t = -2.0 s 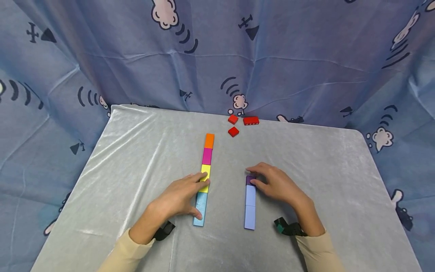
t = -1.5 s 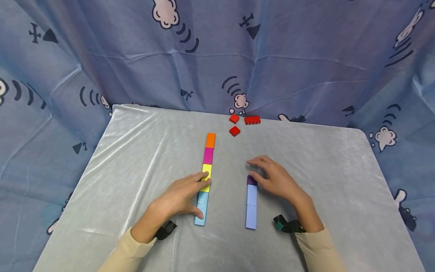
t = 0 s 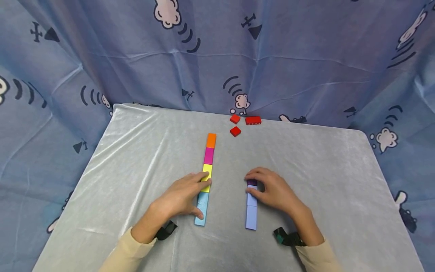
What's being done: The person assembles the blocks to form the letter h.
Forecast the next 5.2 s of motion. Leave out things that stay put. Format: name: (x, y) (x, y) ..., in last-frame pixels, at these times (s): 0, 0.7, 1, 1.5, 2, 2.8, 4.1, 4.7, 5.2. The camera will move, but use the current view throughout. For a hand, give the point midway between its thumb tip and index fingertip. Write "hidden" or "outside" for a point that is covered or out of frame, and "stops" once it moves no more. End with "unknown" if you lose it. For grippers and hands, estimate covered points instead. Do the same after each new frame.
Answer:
long red brick: (253, 121) (253, 121) (253, 121) (253, 121) (253, 121) (253, 121) (257, 126) (252, 138) (241, 143)
left hand: (215, 198) (219, 182) (227, 168) (241, 151) (249, 141) (261, 130) (266, 130) (258, 139) (251, 144)
right hand: (253, 185) (255, 189) (256, 192) (256, 198) stops

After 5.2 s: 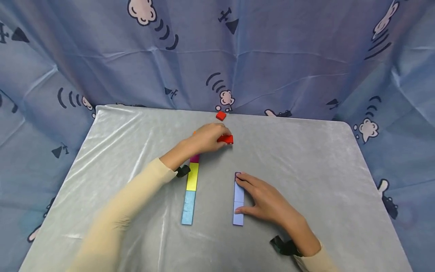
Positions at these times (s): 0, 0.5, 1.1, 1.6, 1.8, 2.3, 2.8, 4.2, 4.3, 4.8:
long red brick: (226, 140) (215, 152) (211, 160) (210, 163) stops
left hand: (236, 141) (225, 152) (222, 161) (220, 162) (220, 162) (221, 163) (220, 163) (228, 147) (228, 145) (232, 139)

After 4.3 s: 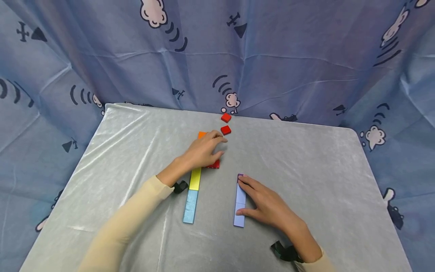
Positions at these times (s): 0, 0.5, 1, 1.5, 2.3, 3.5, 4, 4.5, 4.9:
small red square block: (226, 130) (226, 130) (227, 131) (229, 132) (228, 135) (223, 147) (227, 160) (224, 164) (224, 165)
left hand: (233, 147) (236, 140) (238, 136) (239, 135) (237, 136) (234, 148) (238, 160) (236, 164) (235, 165)

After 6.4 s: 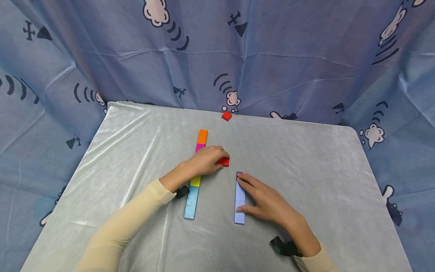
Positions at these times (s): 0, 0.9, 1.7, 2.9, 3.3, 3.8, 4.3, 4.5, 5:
small red square block: (227, 116) (227, 116) (227, 116) (227, 116) (227, 116) (228, 118) (229, 120) (229, 121) (228, 126)
left hand: (234, 162) (234, 162) (233, 162) (235, 131) (235, 125) (238, 122) (236, 122) (235, 123) (235, 127)

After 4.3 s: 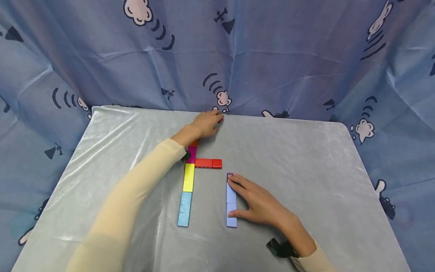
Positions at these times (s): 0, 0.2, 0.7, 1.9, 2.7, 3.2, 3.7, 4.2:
small red square block: (220, 121) (220, 122) (219, 126) (226, 145) (230, 164) (229, 167) stops
left hand: (228, 122) (227, 124) (227, 128) (236, 146) (238, 165) (238, 167) stops

